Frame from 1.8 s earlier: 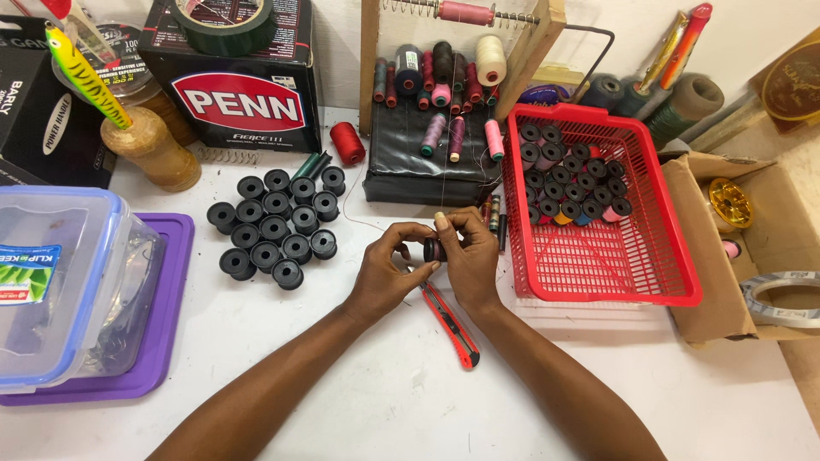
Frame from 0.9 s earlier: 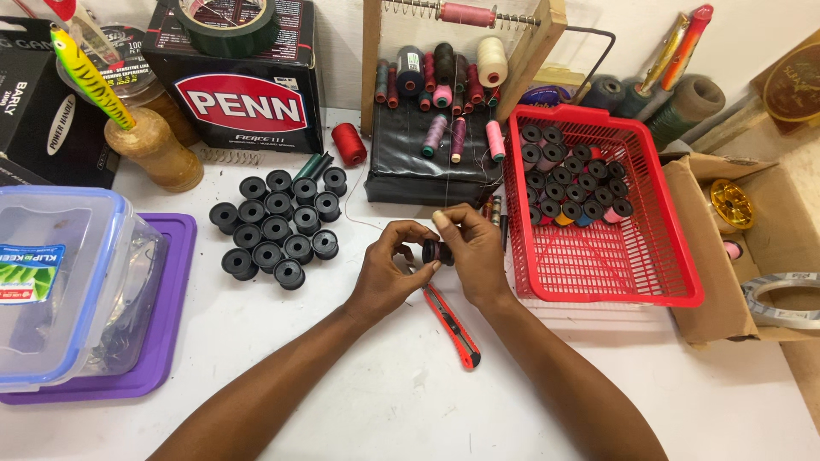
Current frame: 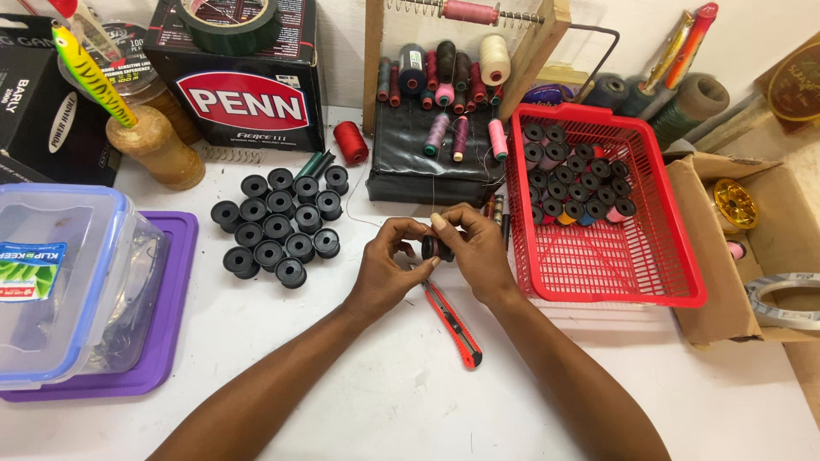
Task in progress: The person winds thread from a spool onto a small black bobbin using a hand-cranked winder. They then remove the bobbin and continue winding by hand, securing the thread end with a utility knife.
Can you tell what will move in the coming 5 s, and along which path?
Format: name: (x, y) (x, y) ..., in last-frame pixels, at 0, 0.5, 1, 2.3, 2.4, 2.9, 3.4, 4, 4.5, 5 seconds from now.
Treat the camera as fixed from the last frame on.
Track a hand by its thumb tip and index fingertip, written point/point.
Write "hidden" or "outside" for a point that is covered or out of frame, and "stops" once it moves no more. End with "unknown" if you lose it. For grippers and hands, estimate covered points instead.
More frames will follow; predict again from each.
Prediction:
right hand: (434, 220)/(432, 227) (443, 213)/(437, 222) stops

